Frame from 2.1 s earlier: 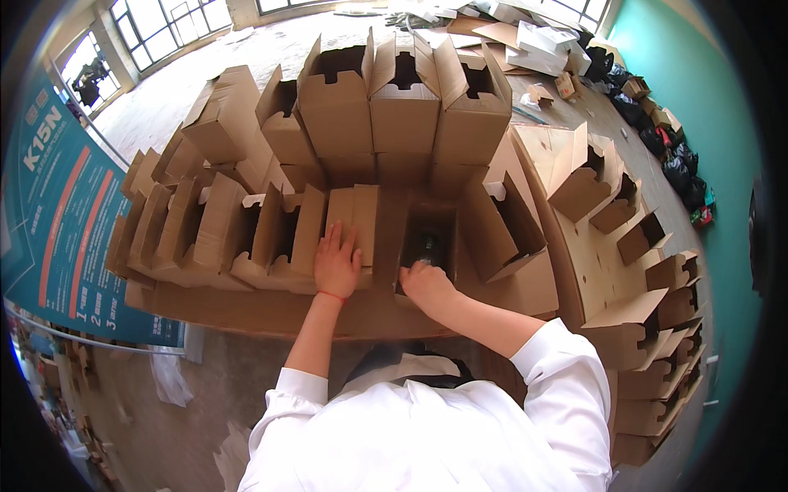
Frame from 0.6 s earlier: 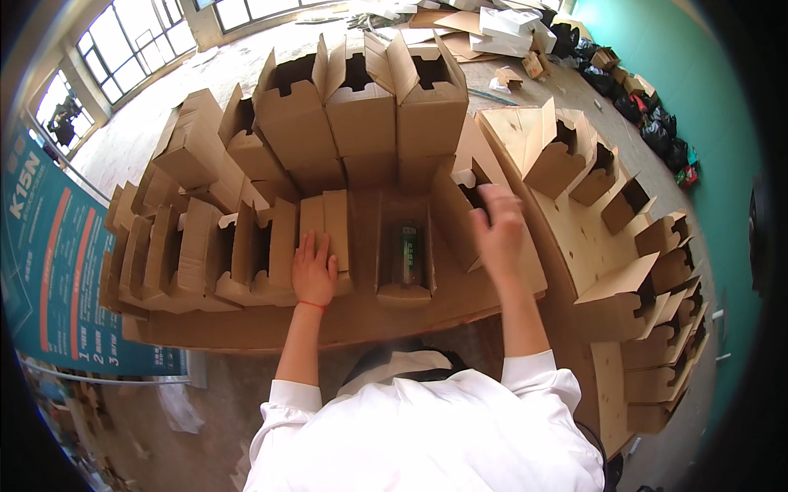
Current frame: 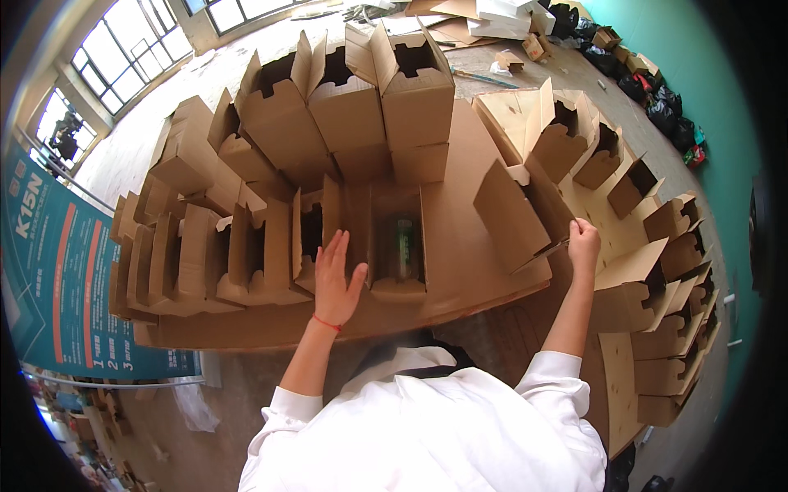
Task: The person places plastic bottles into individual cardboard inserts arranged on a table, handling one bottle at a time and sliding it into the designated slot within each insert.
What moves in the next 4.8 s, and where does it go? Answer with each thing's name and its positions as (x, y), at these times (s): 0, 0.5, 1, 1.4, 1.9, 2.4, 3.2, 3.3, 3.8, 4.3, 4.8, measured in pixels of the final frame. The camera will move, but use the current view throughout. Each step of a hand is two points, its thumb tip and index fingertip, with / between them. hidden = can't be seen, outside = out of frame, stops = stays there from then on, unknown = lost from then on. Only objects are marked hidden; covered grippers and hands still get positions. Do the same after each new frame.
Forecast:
cardboard box with notched flaps: (396, 244) (396, 244) (406, 243) (469, 222) (475, 219) (448, 228) (390, 241) (385, 245) (390, 244) (392, 246) (381, 241)
clear plastic bottle with green cap: (404, 246) (404, 246) (412, 244) (465, 226) (464, 212) (434, 227) (378, 248) (377, 253) (400, 246) (404, 245) (398, 230)
left hand: (361, 264)/(343, 232) (379, 277)/(355, 249) (382, 274)/(377, 261) (454, 257)/(440, 238) (293, 276)/(284, 262) (351, 287)/(344, 267) (383, 278)/(366, 243) (377, 279)/(362, 245) (372, 284)/(369, 257) (380, 290)/(365, 255) (365, 276)/(352, 241)
right hand: (571, 220)/(571, 219) (476, 255)/(485, 229) (435, 272)/(440, 235) (497, 242)/(498, 213) (461, 249)/(460, 229) (419, 248)/(425, 252) (396, 274)/(404, 273) (401, 286)/(411, 288) (420, 281)/(428, 275) (402, 271)/(410, 272) (429, 247)/(419, 244)

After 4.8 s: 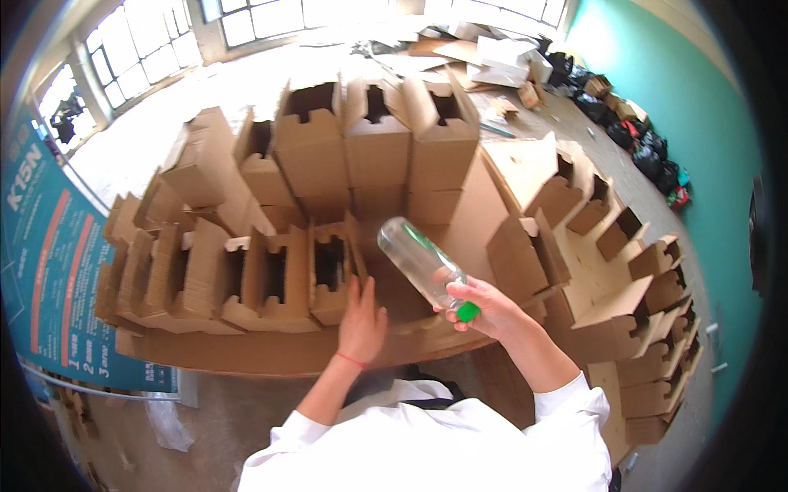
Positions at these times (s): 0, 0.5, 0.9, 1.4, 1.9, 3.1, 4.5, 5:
cardboard box with notched flaps: (527, 258) (526, 261) (497, 278) (466, 284) (465, 282) (502, 250) stops
clear plastic bottle with green cap: (425, 267) (555, 251) (511, 269) (458, 274) hidden hidden hidden hidden
clear plastic bottle with green cap: (331, 264) (331, 264) (331, 264) (331, 264) (331, 264) (331, 264) (345, 287) (410, 283)
left hand: (384, 309)/(374, 275) (542, 292)/(539, 277) (508, 300)/(501, 302) (463, 324)/(459, 326) (464, 327)/(462, 321) (375, 313)/(358, 321) (344, 279)/(322, 266) (406, 276)/(388, 255)
right hand: (456, 283)/(441, 281) (563, 275)/(569, 251) (521, 294)/(525, 259) (466, 312)/(463, 299) (468, 322)/(466, 320) (424, 291)/(430, 263) (372, 336)/(364, 322) (435, 288)/(439, 270)

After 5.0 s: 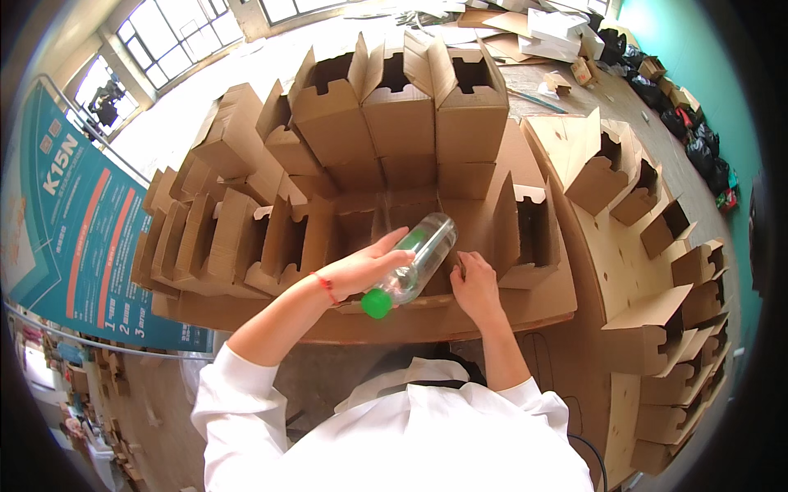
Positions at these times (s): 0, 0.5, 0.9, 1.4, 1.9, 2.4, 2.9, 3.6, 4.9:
cardboard box with notched flaps: (421, 240) (422, 237) (412, 243) (417, 247) (482, 236) stops
cardboard box with notched flaps: (355, 240) (355, 240) (355, 240) (355, 240) (355, 240) (355, 240) (350, 261) (353, 257) (381, 262)
cardboard box with notched flaps: (289, 246) (289, 246) (289, 246) (289, 246) (289, 246) (292, 249) (295, 249) (312, 245) (302, 262)
clear plastic bottle with green cap: (412, 262) (422, 249) (410, 243) (422, 242) (477, 228) (470, 244) stops
clear plastic bottle with green cap: hidden hidden hidden hidden hidden hidden (304, 249) (316, 244) (384, 264)
left hand: (410, 255)/(402, 229) (441, 253)/(411, 225) (424, 273)/(407, 239) (420, 276)/(421, 239) (472, 256)/(480, 242) (291, 263)/(298, 245) (308, 286)/(306, 288) (333, 270)/(333, 263) (392, 261)/(361, 244)
right hand: (454, 268)/(461, 249) (440, 283)/(444, 264) (434, 284)/(439, 266) (450, 272)/(453, 255) (510, 251)/(515, 233) (375, 283)/(397, 248) (369, 276)/(384, 243) (379, 275)/(391, 244) (399, 299)/(407, 255)

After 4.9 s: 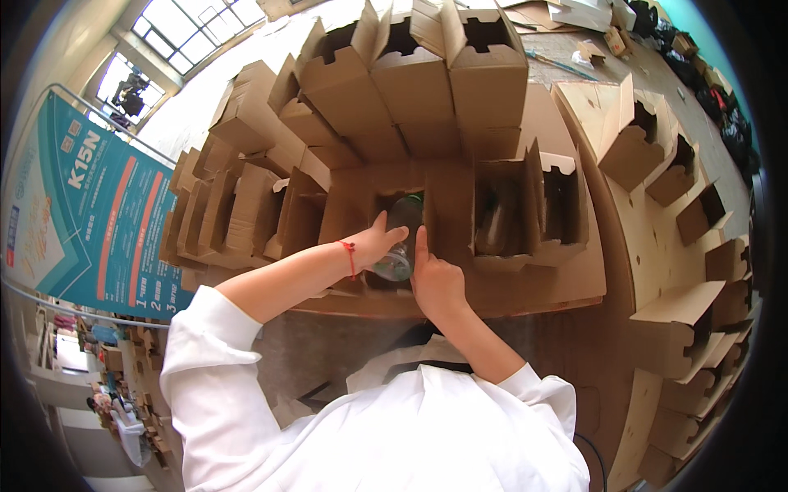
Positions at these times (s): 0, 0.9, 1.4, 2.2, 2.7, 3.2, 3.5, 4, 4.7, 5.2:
cardboard box with notched flaps: (396, 234) (397, 234) (401, 228) (404, 227) (427, 207) stops
left hand: (408, 233)/(380, 215) (402, 211)/(408, 181) (407, 205)/(411, 173) (401, 281)/(406, 232) (459, 271)/(447, 215) (485, 258)/(475, 205) (486, 265)/(483, 209) (489, 270)/(494, 213) (529, 269)/(527, 209) (543, 251)/(536, 199)
right hand: (417, 272)/(425, 227) (410, 280)/(415, 243) (405, 273)/(409, 227) (411, 284)/(410, 243) (485, 280)/(488, 260) (502, 262)/(514, 229) (492, 266)/(502, 226) (489, 267)/(499, 228) (551, 244)/(592, 217) (557, 237)/(573, 216)

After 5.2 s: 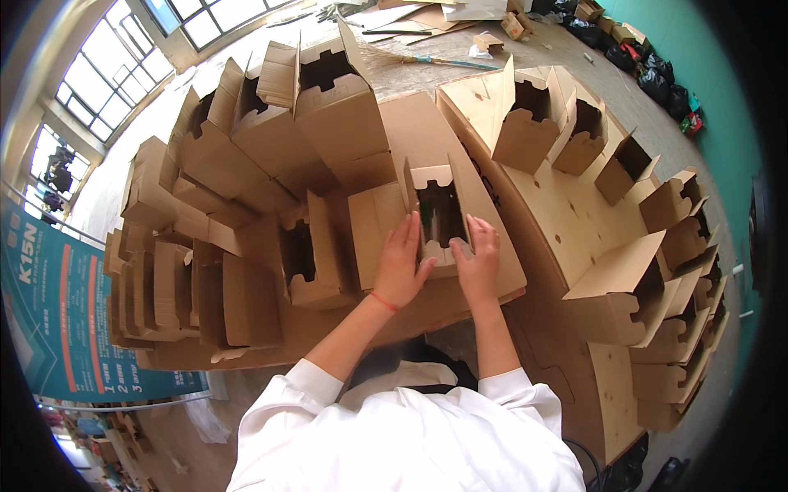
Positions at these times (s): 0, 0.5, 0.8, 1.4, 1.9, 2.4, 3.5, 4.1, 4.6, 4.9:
cardboard box with notched flaps: (310, 253) (310, 253) (310, 253) (317, 255) (339, 243) (351, 239) stops
cardboard box with notched flaps: (172, 288) (172, 288) (172, 288) (172, 288) (172, 288) (172, 288) (219, 283) (200, 310) (221, 305) (228, 297)
clear plastic bottle with green cap: hidden hidden hidden hidden hidden hidden (227, 288) (212, 313) (218, 318) (218, 318)
left hand: (439, 264)/(419, 216) (434, 276)/(438, 232) (397, 260)/(405, 236) (328, 265)/(291, 236) (339, 264)/(319, 243) (290, 315)/(280, 297) (249, 319)/(243, 310) (228, 350)/(225, 348) (217, 277)/(217, 273) (228, 269)/(216, 259)
right hand: (454, 245)/(467, 220) (440, 273)/(443, 230) (440, 269)/(434, 232) (421, 278)/(430, 241) (421, 272)/(433, 233) (381, 276)/(389, 245) (259, 294)/(252, 266) (234, 317)/(216, 300) (242, 319)/(237, 297) (241, 320)/(238, 299)

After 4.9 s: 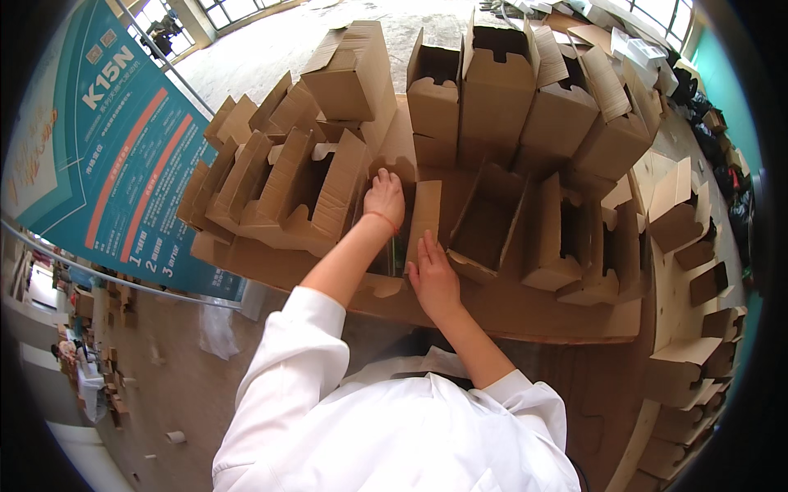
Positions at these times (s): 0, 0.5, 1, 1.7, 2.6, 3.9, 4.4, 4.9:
cardboard box with notched flaps: (489, 221) (489, 221) (489, 221) (481, 219) (479, 216) (519, 224) stops
cardboard box with notched flaps: (400, 231) (396, 231) (391, 221) (391, 221) (391, 221) (391, 221) (393, 225) (440, 220)
clear plastic bottle with green cap: (394, 250) (397, 237) (478, 213) (482, 230) hidden hidden hidden hidden
left hand: (398, 200)/(389, 184) (401, 243)/(372, 204) (453, 205)/(445, 170) (485, 234)/(464, 189) (495, 196)/(500, 172) (467, 230)/(463, 207) (359, 255)/(360, 235) (324, 201)/(324, 193)
right hand: (411, 264)/(420, 239) (398, 276)/(406, 249) (459, 255)/(482, 224) (493, 268)/(503, 245) (467, 261)/(489, 223) (490, 271)/(503, 239) (410, 262)/(430, 224) (468, 251)/(477, 223)

